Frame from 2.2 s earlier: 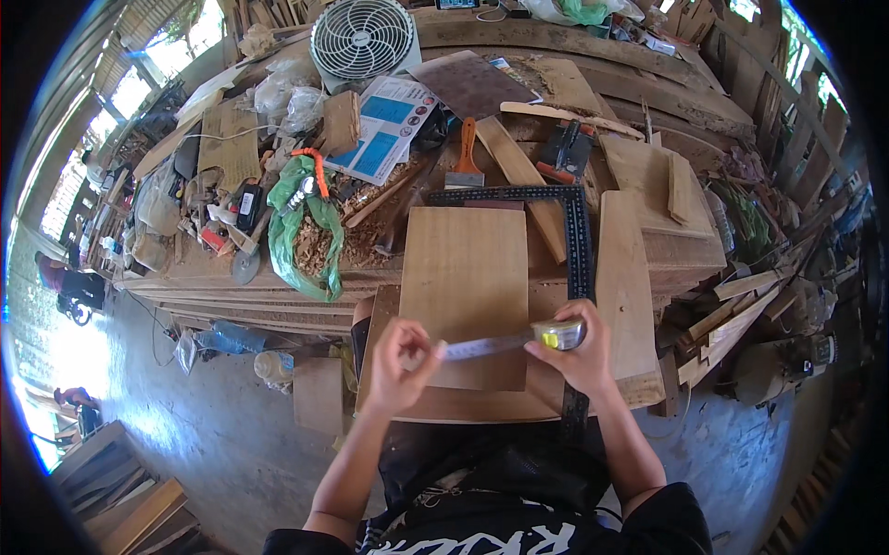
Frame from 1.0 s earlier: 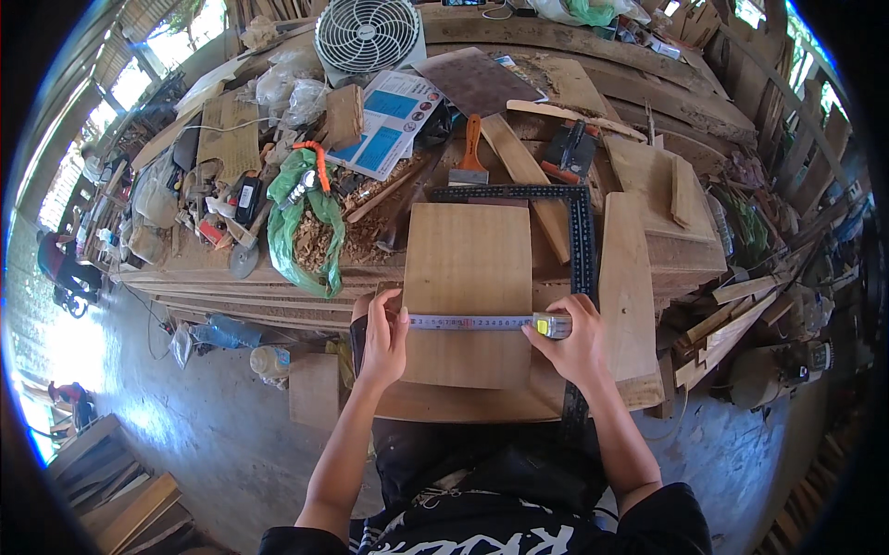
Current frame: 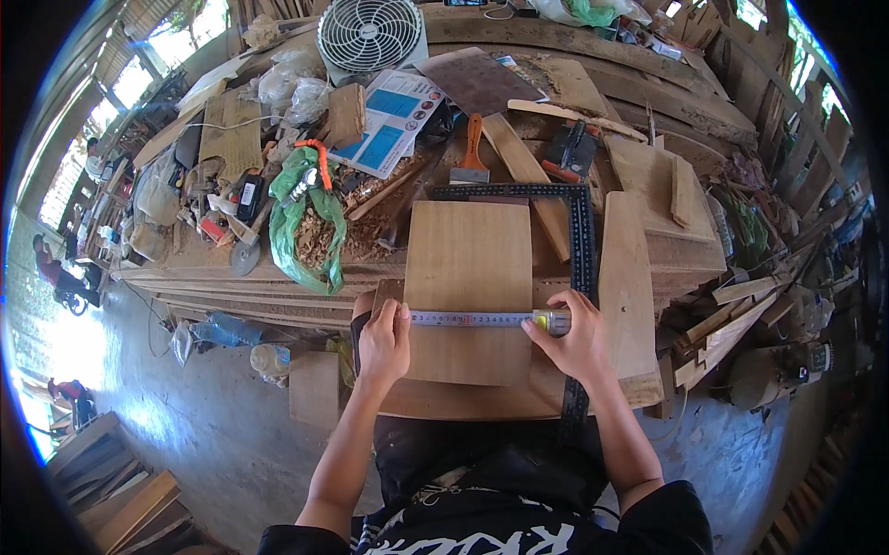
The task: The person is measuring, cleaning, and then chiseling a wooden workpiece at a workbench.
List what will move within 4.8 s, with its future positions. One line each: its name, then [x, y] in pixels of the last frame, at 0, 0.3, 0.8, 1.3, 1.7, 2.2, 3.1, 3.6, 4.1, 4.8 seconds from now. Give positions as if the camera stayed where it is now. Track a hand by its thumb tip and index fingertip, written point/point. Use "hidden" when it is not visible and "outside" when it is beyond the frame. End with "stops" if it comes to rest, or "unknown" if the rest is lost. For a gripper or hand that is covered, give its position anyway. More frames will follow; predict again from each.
yellow and silver tape measure: [553, 322] [553, 320] [553, 320] [549, 322] [662, 290] [536, 342] [373, 203] [380, 190] stops
orange-handled paintbrush: [471, 157] [471, 157] [471, 157] [471, 157] [471, 157] [471, 157] [473, 137] [486, 116] [503, 373] [483, 349]
left hand: [406, 307]/[399, 316] [406, 307]/[400, 316] [406, 306]/[399, 318] [397, 309]/[394, 317] [349, 322]/[365, 315] [518, 372]/[512, 326] [377, 204]/[359, 212] [372, 187]/[360, 183] [448, 290]/[451, 257] [476, 359]/[478, 330]
right hand: [531, 322]/[554, 306] [539, 316]/[553, 304] [533, 319]/[553, 308] [530, 319]/[555, 305] [656, 276]/[667, 281] [517, 346]/[536, 313] [458, 154]/[477, 135] [476, 118]/[485, 107] [505, 403]/[502, 389] [485, 371]/[470, 343]

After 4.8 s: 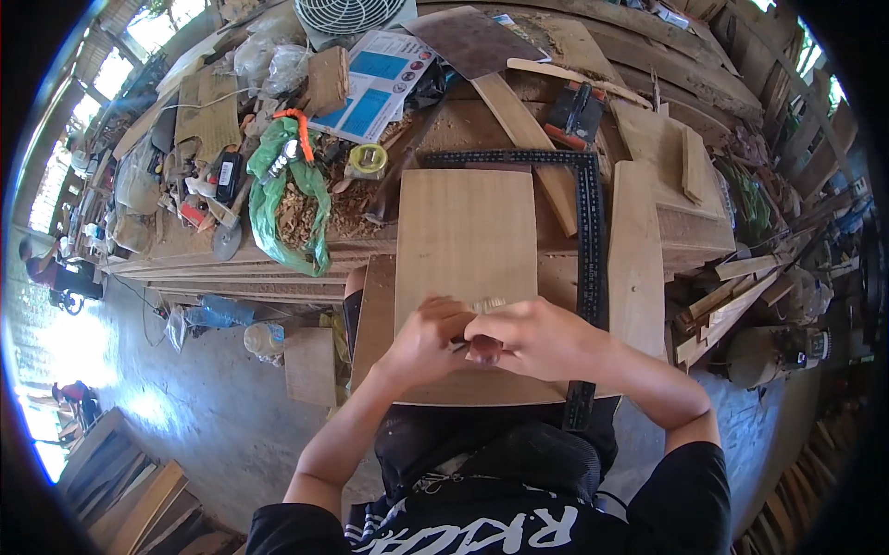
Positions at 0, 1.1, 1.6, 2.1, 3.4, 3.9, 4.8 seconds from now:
orange-handled paintbrush: [483, 333] [434, 178] [479, 197] [437, 197] [438, 239] [427, 185] [476, 266]
left hand: [476, 342]/[477, 312] [450, 201]/[438, 193] [480, 225]/[471, 212] [441, 219]/[429, 207] [441, 254]/[435, 247] [429, 196]/[422, 191] [475, 275]/[471, 262]

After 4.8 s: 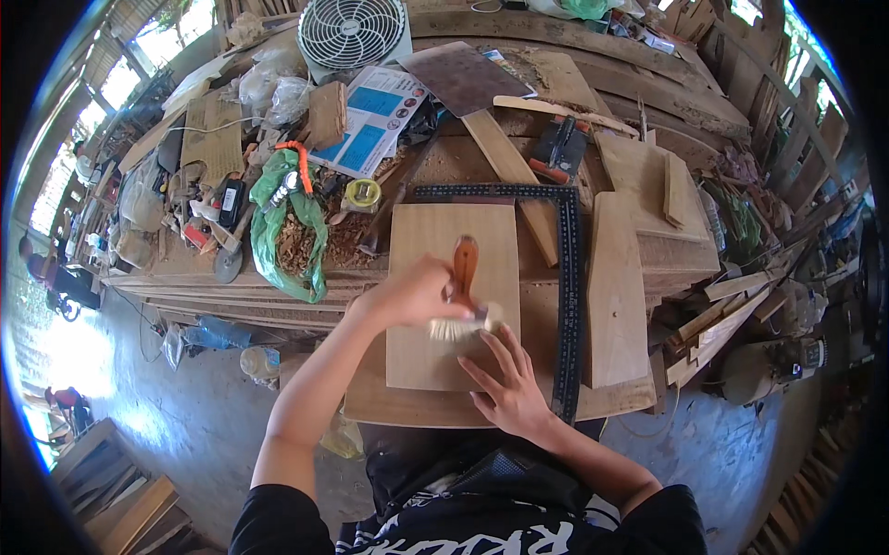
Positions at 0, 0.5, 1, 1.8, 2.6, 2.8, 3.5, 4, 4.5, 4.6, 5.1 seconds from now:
orange-handled paintbrush: [463, 296] [503, 289] [495, 280] [506, 298] [512, 335] [533, 347] [450, 383] [427, 352] [449, 263] [409, 262] [520, 213]
left hand: [461, 304]/[458, 292] [507, 301]/[494, 284] [499, 297]/[493, 281] [508, 307]/[513, 284] [507, 354]/[514, 311] [486, 374]/[496, 333] [387, 314]/[383, 299] [391, 314]/[385, 299] [396, 314]/[388, 298] stops
right hand: [477, 396]/[461, 359] [481, 394]/[462, 377] [479, 394]/[461, 377] [479, 394]/[464, 377] [496, 370]/[514, 326] [527, 341]/[531, 330] [448, 392]/[447, 382] [412, 355]/[428, 352] [451, 269]/[470, 266] [412, 264]/[426, 261] [501, 200]/[516, 213]

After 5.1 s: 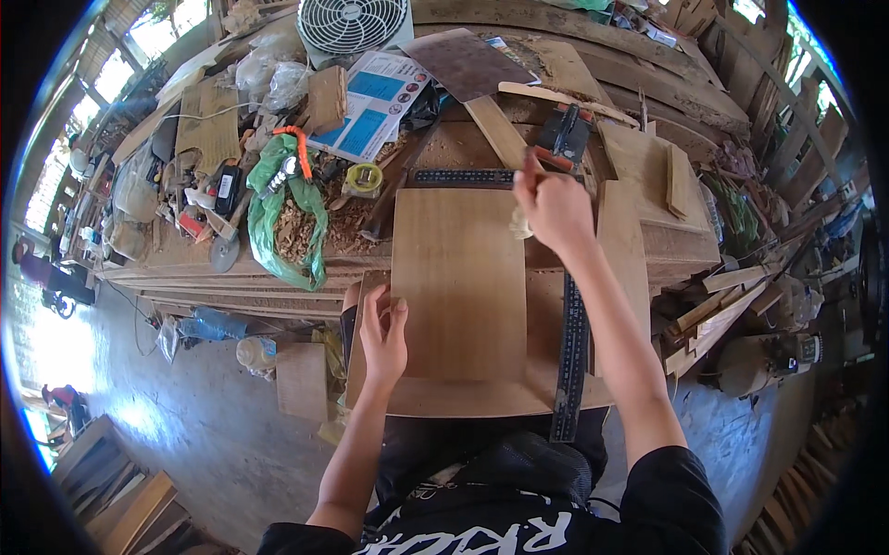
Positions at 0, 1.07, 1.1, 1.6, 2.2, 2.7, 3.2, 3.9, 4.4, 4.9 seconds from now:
orange-handled paintbrush: [526, 200] [457, 287] [471, 306] [419, 343] [366, 334] [577, 212] [561, 174] stops
long chisel with dark wooden handle: [399, 179] [399, 179] [399, 179] [399, 179] [399, 179] [399, 179] [394, 185] [428, 296] [516, 330] [529, 322]
left hand: [400, 302]/[391, 286] [455, 290]/[453, 271] [471, 305]/[470, 286] [424, 336]/[420, 327] [360, 321]/[362, 328] [376, 236]/[370, 211] [381, 223]/[371, 198] [438, 380]/[413, 381] [480, 387]/[460, 364] [463, 279]/[439, 236]
right hand: [506, 186]/[520, 199] [489, 327]/[491, 284] [493, 325]/[495, 282] [500, 329]/[484, 291] [552, 343]/[554, 314] [585, 230]/[595, 211] [586, 273]/[594, 249] [515, 331]/[508, 325] [514, 354]/[506, 333] [535, 378]/[545, 326]

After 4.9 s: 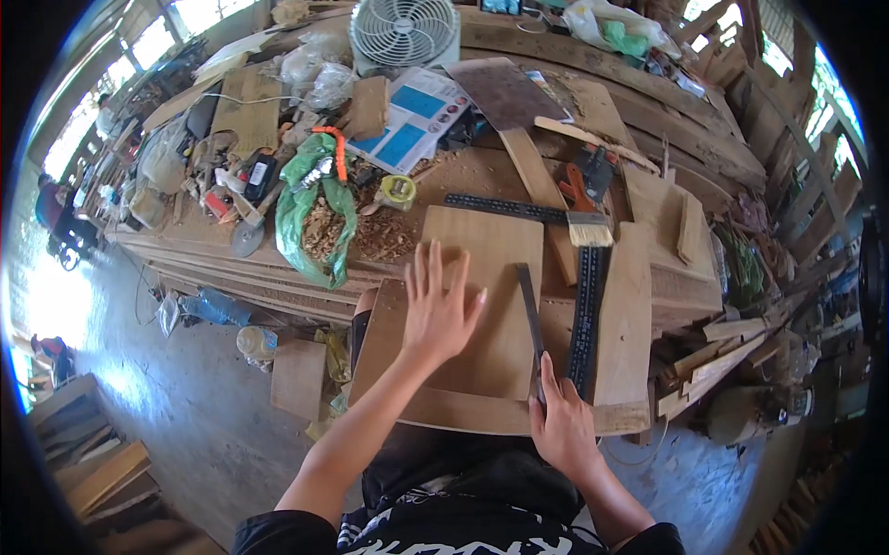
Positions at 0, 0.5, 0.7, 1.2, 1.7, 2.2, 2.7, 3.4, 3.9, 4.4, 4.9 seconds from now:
long chisel with dark wooden handle: [538, 347] [529, 346] [533, 336] [521, 344] [474, 332] [479, 334] [442, 401] [440, 398] [463, 369] [471, 365] [490, 316]
left hand: [479, 298]/[462, 255] [482, 289]/[462, 252] [480, 288]/[462, 252] [482, 297]/[468, 264] [469, 384]/[461, 361] [471, 367]/[487, 383] [426, 442]/[445, 452] [425, 438]/[440, 451] [458, 424]/[468, 419] [481, 423]/[485, 415] [458, 309]/[452, 309]
right hand: [536, 400]/[551, 352] [522, 392]/[542, 337] [524, 384]/[544, 330] [510, 369]/[528, 319] [481, 358]/[488, 324] [510, 342]/[505, 311] [510, 344]/[501, 319] [501, 348]/[495, 321] [501, 356]/[499, 328] [488, 410]/[459, 388] [484, 369]/[478, 351]

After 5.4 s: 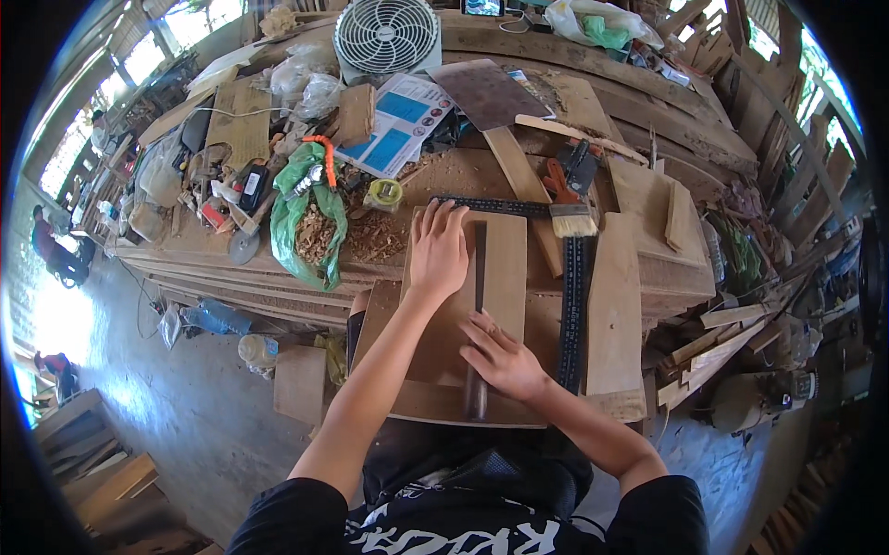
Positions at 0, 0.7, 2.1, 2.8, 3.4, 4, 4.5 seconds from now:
long chisel with dark wooden handle: [479, 316] [490, 338] [509, 347] [513, 313] [517, 314] [523, 318] [539, 394]
left hand: [458, 230]/[462, 207] [455, 231]/[460, 209] [472, 300]/[473, 262] [473, 297]/[474, 260] [473, 297]/[473, 261] [474, 285]/[475, 248] [475, 282]/[477, 245]
right hand: [473, 367]/[469, 353] [476, 382]/[481, 372] [493, 389]/[500, 385] [497, 357]/[505, 350] [504, 362]/[511, 356] [506, 364]/[516, 358] [523, 396]/[535, 395]

